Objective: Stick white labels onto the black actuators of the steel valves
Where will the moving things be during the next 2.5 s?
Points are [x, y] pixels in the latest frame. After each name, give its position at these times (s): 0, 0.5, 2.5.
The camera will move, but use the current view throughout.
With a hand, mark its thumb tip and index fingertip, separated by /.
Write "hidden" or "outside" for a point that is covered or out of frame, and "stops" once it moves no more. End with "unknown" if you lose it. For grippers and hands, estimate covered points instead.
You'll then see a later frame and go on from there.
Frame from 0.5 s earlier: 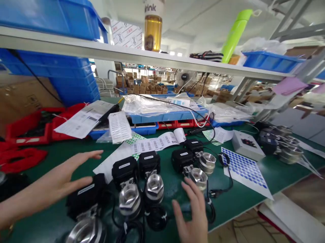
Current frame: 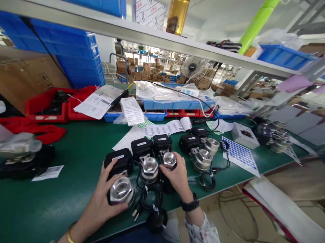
large steel valve with black actuator: [120, 178] [141, 175] [148, 151]
medium steel valve with black actuator: [146, 159] [158, 160] hidden
small steel valve with black actuator: [166, 152] [180, 159] hidden
left hand: [127, 198]/[125, 178] [147, 194]/[146, 178] [26, 174]/outside
right hand: [163, 165]/[170, 155] [178, 170]/[186, 162] [91, 184]/[84, 180]

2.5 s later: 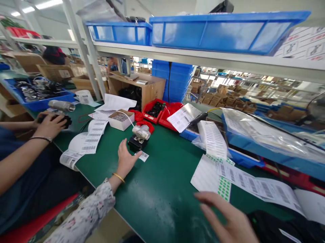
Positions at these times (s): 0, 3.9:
right hand: [185, 200]/[179, 191] outside

